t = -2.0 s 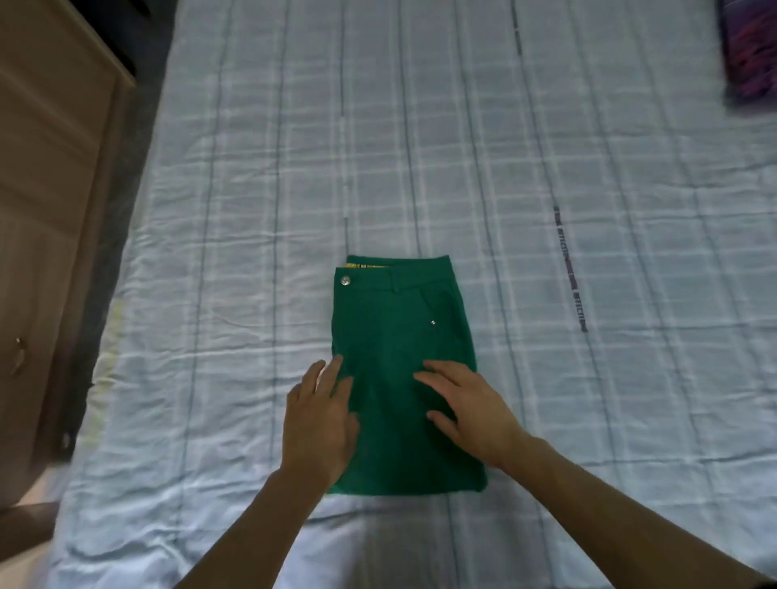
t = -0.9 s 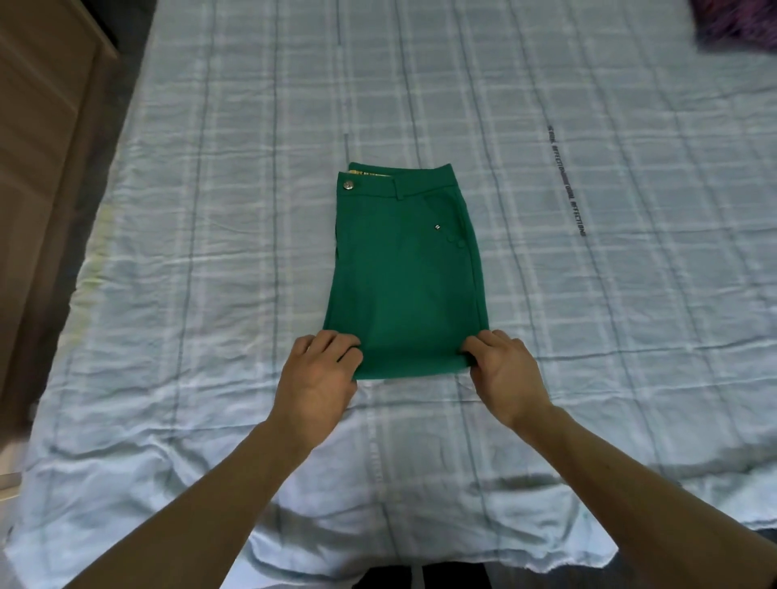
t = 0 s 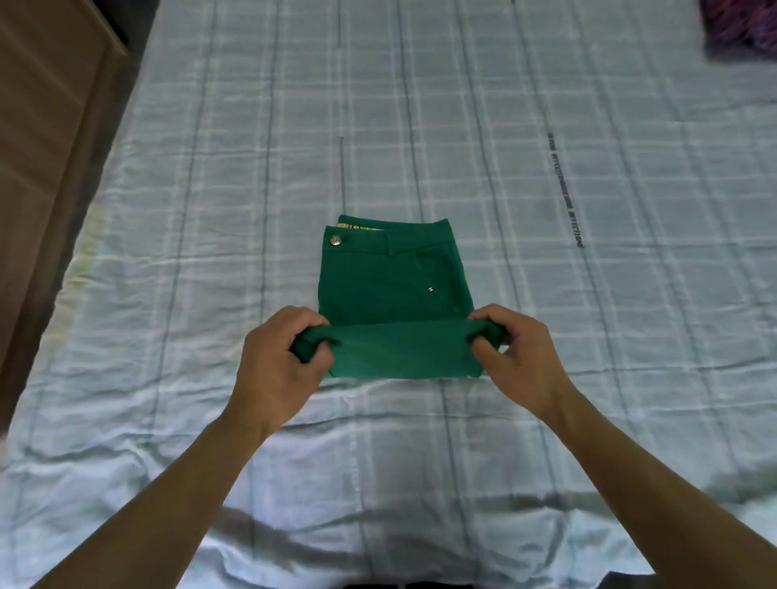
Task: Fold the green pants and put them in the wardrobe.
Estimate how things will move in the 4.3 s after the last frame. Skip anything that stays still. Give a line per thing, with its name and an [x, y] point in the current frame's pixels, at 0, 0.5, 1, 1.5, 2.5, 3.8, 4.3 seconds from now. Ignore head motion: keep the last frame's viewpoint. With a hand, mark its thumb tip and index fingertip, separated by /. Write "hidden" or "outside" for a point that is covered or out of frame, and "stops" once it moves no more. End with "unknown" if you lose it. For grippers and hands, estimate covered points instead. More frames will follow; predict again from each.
green pants: [396, 310] [396, 283] [389, 284] [386, 289] [387, 271] hidden hidden
left hand: [322, 347]/[329, 336] [335, 222]/[327, 203] [375, 276]/[358, 260] [377, 281]/[361, 261] [338, 322]/[345, 296] unknown
right hand: [480, 342]/[466, 334] [461, 235]/[456, 218] [428, 258]/[427, 221] [400, 293]/[404, 265] [449, 313]/[440, 284] unknown

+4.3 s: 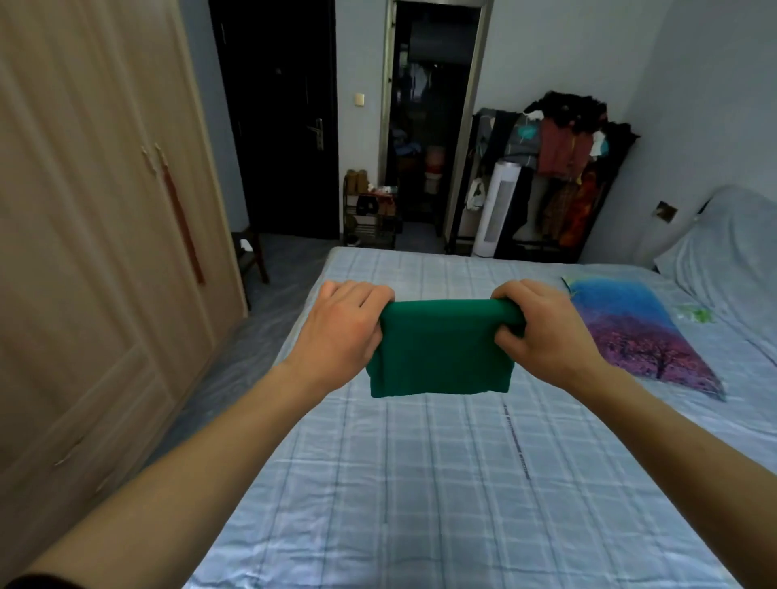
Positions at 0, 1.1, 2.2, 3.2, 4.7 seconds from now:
green pants: [442, 347] outside hidden hidden hidden
left hand: [372, 320]/[383, 306] outside unknown
right hand: [501, 330]/[495, 309] outside unknown

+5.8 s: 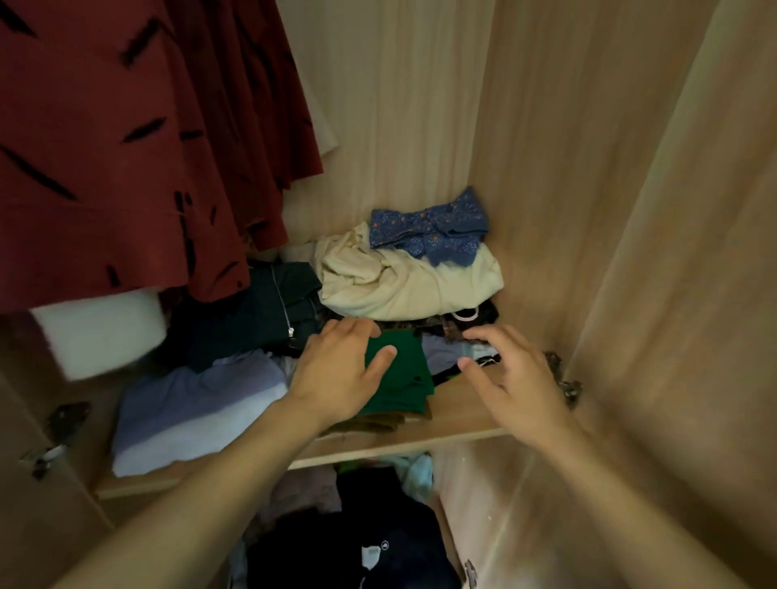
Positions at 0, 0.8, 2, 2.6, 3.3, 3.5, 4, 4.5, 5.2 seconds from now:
wooden wardrobe door: [692, 328] [692, 328] [692, 328] [698, 315] [619, 294] [596, 284] [559, 275] [522, 261] [515, 238]
left hand: [391, 345]/[377, 333] [463, 553]/[417, 486] outside outside outside outside/[689, 517] [462, 521]/[446, 388] [399, 422]/[384, 327] [360, 366]/[345, 278]
right hand: [463, 359]/[464, 335] outside/[626, 508] outside outside outside [742, 558]/outside [483, 433]/[535, 296] [412, 376]/[469, 252] [394, 340]/[424, 242]

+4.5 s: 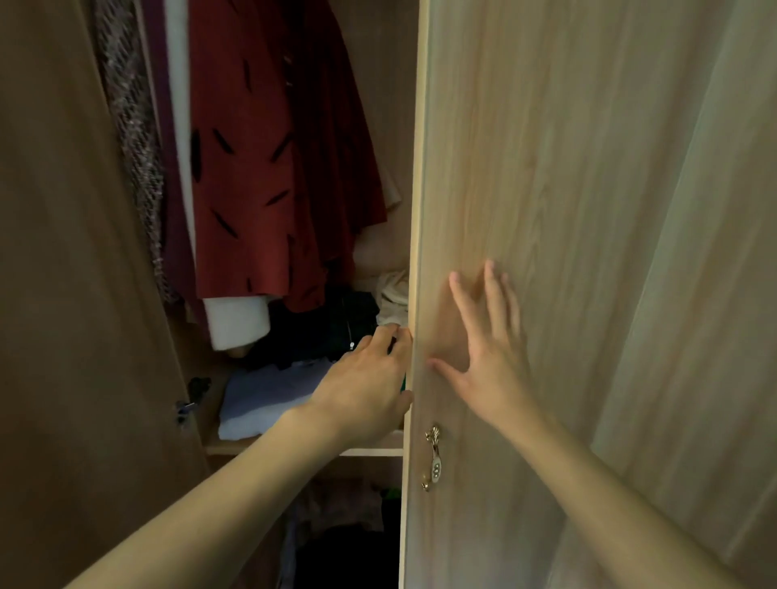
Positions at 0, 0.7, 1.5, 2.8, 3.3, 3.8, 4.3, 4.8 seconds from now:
wooden wardrobe door: [537, 291] [535, 272] [525, 280] stops
wooden wardrobe door: [75, 304] [75, 304] [75, 304] [75, 304] [75, 304] [57, 302] [109, 306] [173, 302]
left hand: [414, 385]/[410, 321] [396, 356]/[389, 292] [375, 373]/[363, 321] outside outside outside outside outside
right hand: [428, 358]/[463, 272] [423, 342]/[445, 269] [437, 338]/[444, 285] [34, 534]/[94, 425] outside outside outside outside/[92, 476]

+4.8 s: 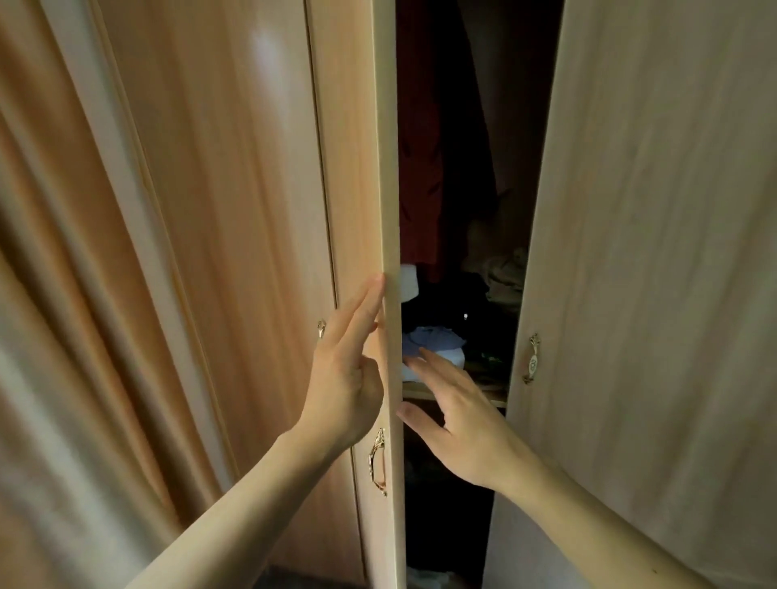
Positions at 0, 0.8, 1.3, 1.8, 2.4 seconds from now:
wooden wardrobe door: [361, 267] [393, 236] [409, 251] [401, 245] [388, 243]
left hand: [355, 360]/[376, 279] [485, 328]/[501, 259] [502, 314]/[509, 260] [511, 300]/[513, 257] [497, 301]/[511, 250]
right hand: [395, 404]/[398, 347] [495, 363]/[508, 313] [516, 341]/[524, 292] [523, 299]/[537, 274] [517, 300]/[566, 247]

